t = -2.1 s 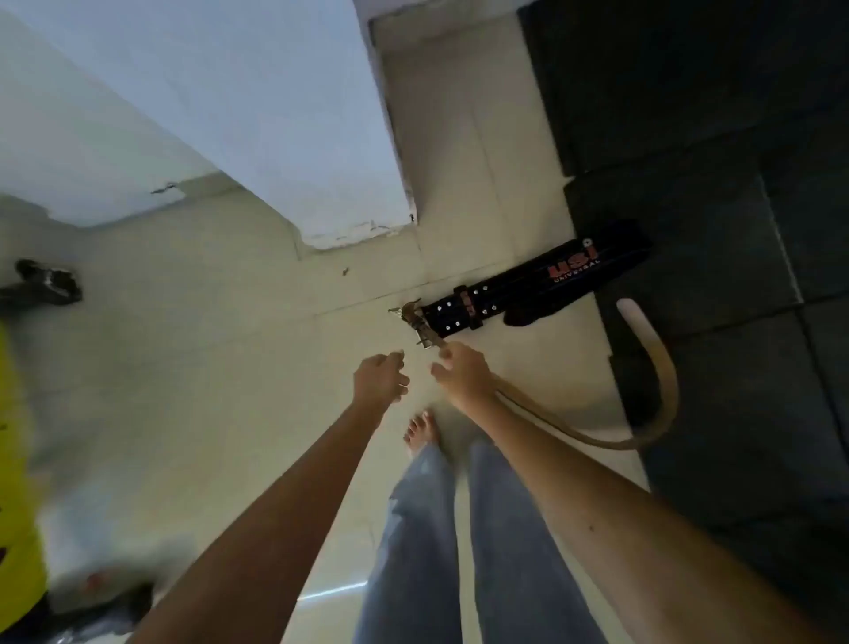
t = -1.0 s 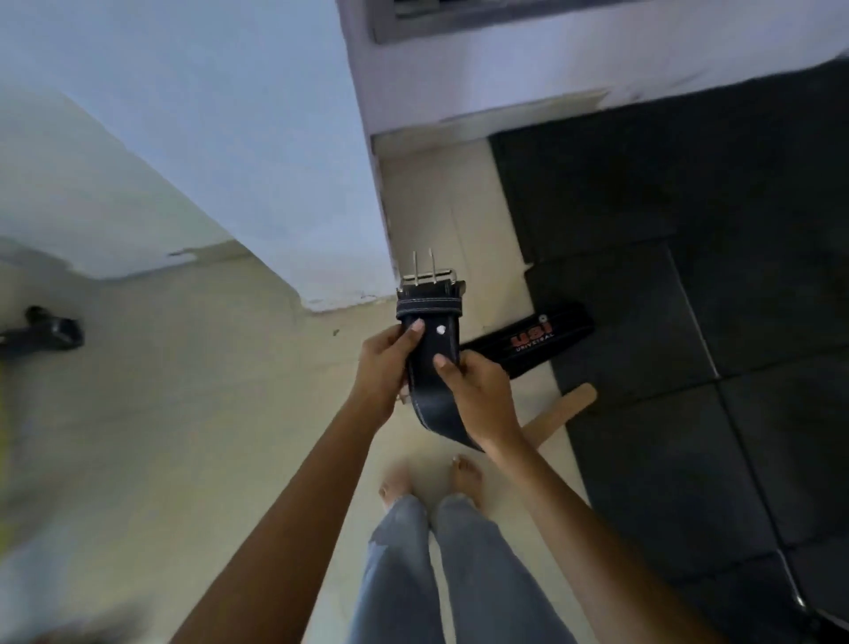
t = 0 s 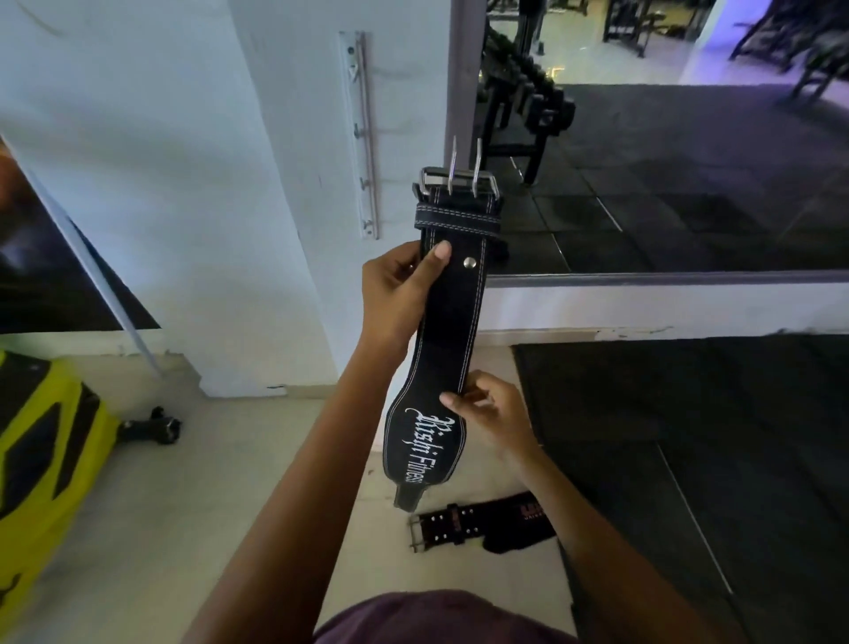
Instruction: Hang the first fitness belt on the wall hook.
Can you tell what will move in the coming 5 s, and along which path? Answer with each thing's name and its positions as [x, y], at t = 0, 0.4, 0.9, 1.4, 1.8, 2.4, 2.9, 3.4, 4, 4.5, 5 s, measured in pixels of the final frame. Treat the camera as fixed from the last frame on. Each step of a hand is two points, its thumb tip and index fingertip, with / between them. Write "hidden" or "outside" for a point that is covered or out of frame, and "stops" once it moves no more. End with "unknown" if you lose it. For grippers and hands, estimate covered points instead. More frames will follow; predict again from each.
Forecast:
black Rishi Fitness leather belt: [430, 412] [434, 413] [428, 437] [434, 415] [440, 446] [461, 454] [450, 436] [380, 343] [317, 56] outside [341, 34]
left hand: [445, 247]/[445, 273] [435, 245]/[441, 261] [428, 267]/[426, 292] [428, 402]/[421, 387] [427, 287]/[419, 290] [448, 310]/[430, 280] [418, 294]/[386, 251] [350, 181]/[314, 116] outside outside outside
right hand: [442, 395]/[447, 394] [457, 249]/[455, 245] [445, 314]/[444, 305] [454, 244]/[458, 226] [451, 299]/[455, 282] [475, 313]/[483, 287] [439, 302]/[460, 241] [372, 187]/[397, 120] outside outside outside

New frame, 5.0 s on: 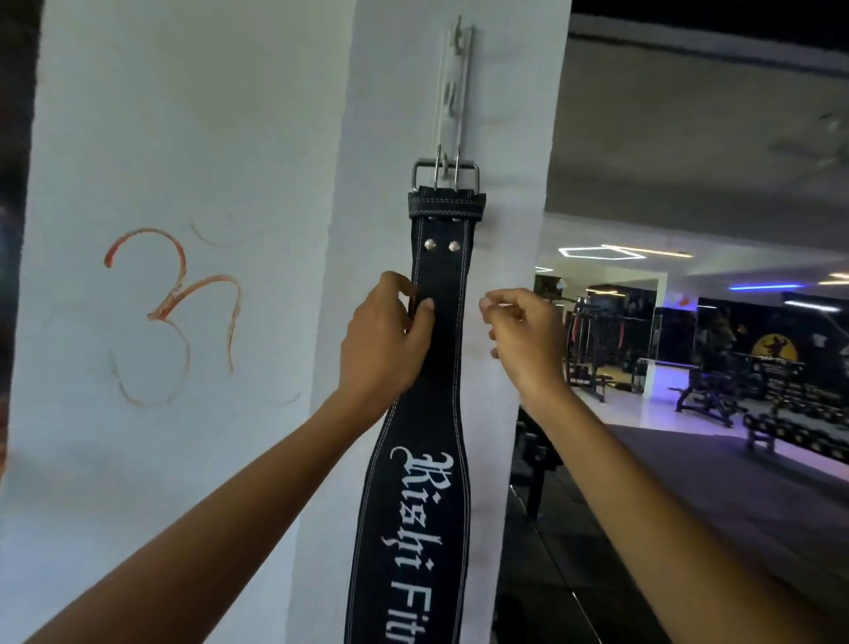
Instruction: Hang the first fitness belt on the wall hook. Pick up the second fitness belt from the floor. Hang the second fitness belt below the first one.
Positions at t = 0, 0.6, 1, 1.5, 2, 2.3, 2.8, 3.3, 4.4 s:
black Rishi Fitness leather belt: [414, 498] [418, 583] stops
left hand: [431, 293]/[417, 292] outside outside outside outside outside outside outside outside
right hand: [485, 301]/[482, 298] outside outside outside outside outside outside outside outside

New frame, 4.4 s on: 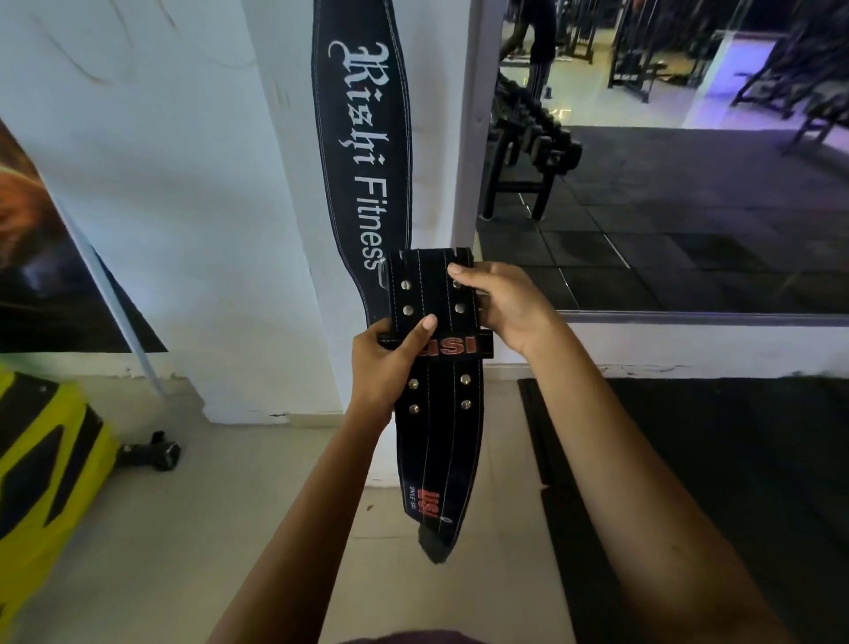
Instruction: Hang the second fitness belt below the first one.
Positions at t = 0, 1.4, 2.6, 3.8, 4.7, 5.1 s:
black USI belt with red logo: [439, 445] [449, 466] [444, 475] [392, 317] outside outside
left hand: [432, 320]/[428, 326] [436, 481]/[450, 452] [439, 404]/[438, 386] [336, 82]/[367, 113] outside outside
right hand: [448, 273]/[445, 275] [461, 383]/[462, 369] [463, 385]/[463, 365] [427, 96]/[417, 116] outside outside

